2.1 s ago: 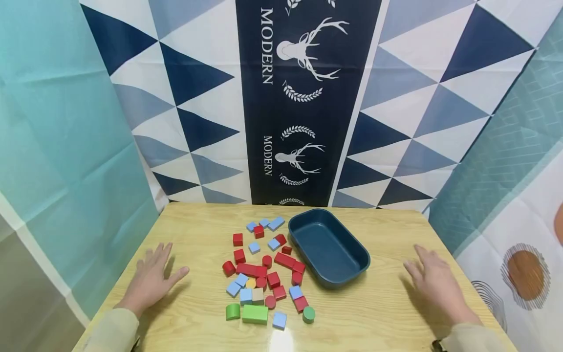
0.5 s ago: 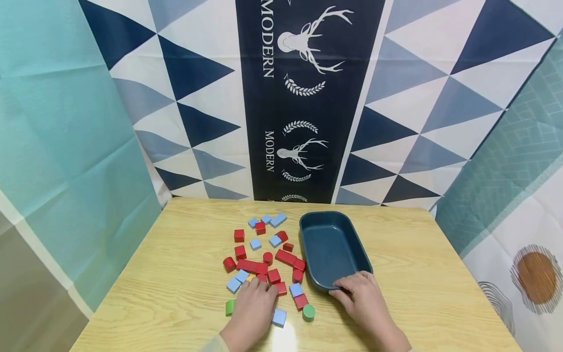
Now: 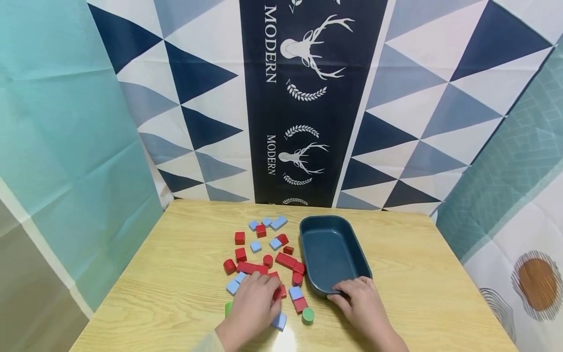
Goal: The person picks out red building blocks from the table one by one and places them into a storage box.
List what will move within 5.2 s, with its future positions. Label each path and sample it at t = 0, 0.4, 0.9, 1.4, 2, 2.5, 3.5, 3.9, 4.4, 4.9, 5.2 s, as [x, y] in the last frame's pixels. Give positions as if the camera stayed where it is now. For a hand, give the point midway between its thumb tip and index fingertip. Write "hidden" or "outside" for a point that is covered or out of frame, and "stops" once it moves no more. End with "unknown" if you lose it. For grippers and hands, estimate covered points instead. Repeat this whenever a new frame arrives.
red cylinder block: [307, 277] [324, 265] [334, 275] hidden hidden [325, 280] stops
red square block: [282, 291] [282, 291] [282, 291] [282, 291] [282, 291] [282, 291] [282, 291] [284, 299] [298, 260] [313, 251] [320, 252]
left hand: [292, 293] [337, 265] [342, 278] [343, 273] [344, 270] [308, 257] [293, 303] [295, 301] [313, 263] [328, 252] [334, 253]
right hand: [340, 296] [340, 297] [339, 300] [339, 299] [339, 300] [341, 298] [341, 301] [341, 301] [342, 301] [339, 306] [339, 308]

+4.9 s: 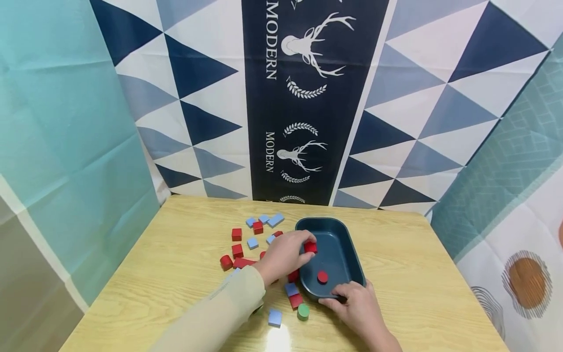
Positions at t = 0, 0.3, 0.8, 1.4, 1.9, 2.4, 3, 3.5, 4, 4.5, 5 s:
red square block: [311, 248] [317, 249] [320, 257] [318, 261] stops
left hand: [325, 249] [330, 250] [332, 256] [328, 261] [328, 261] [330, 262] [330, 261] [331, 260] [331, 258] [309, 242] [307, 304]

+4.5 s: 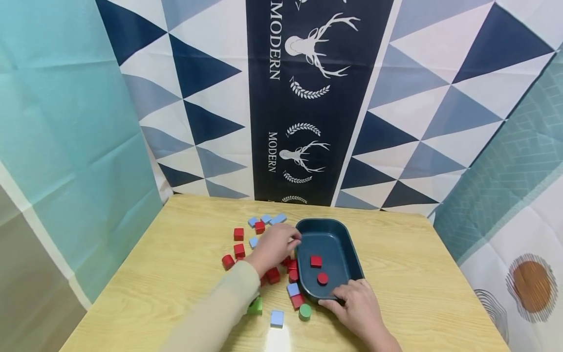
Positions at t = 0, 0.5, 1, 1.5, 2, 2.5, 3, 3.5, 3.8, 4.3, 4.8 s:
red square block: [297, 301] [297, 301] [297, 307] [296, 309] [303, 279] [316, 273] [317, 275] [318, 274] [313, 273] stops
left hand: [311, 243] [308, 304] [308, 307] [304, 312] [313, 284] [322, 271] [323, 268] [326, 269] [323, 257] [283, 276] [286, 278]

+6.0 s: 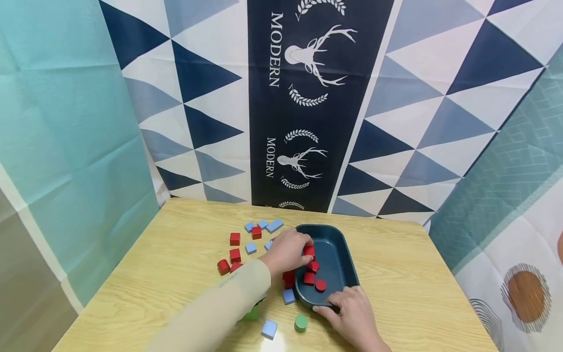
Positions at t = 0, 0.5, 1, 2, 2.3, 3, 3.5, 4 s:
red cube block: [309, 252] [306, 260] [306, 259] [305, 258] [303, 257] [293, 252] stops
left hand: [321, 253] [315, 264] [317, 264] [318, 265] [321, 261] [305, 244] [270, 253] [269, 268]

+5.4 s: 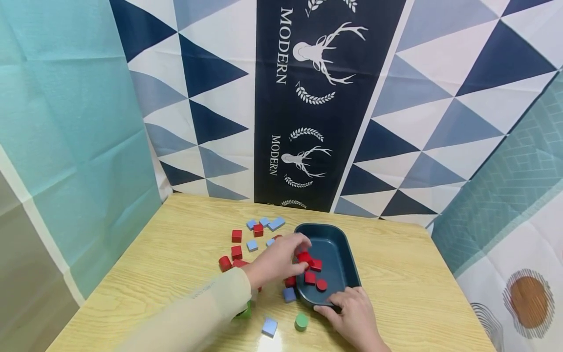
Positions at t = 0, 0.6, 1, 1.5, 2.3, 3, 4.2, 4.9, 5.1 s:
red cube block: [304, 257] [317, 282] [316, 266] [311, 262] stops
red cylinder block: [289, 282] [289, 282] [289, 282] [289, 282] [289, 282] [292, 279] [307, 266] [325, 276] [325, 270]
left hand: [318, 256] [330, 279] [328, 260] [329, 253] [302, 269] [307, 278] [322, 269] [336, 274] [335, 267]

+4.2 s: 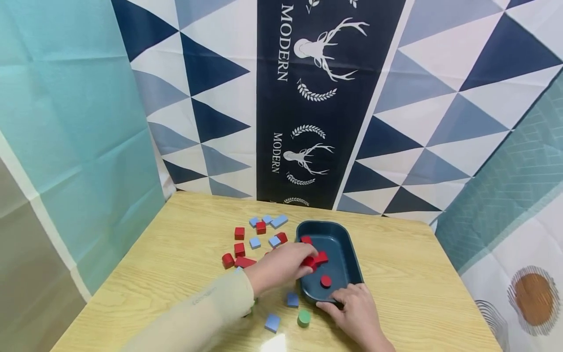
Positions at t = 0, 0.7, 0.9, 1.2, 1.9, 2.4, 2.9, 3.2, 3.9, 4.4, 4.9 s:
red cylinder block: [309, 263] [327, 273] [327, 267] stops
red rounded block: hidden [258, 279] [258, 279] [258, 279] [258, 279] [258, 279] [258, 279] [258, 279] [263, 277] [270, 273] [317, 264]
left hand: [324, 266] [339, 271] [338, 264] [335, 271] [335, 271] [331, 271] [271, 260] [264, 273] [276, 279] [285, 275] [332, 266]

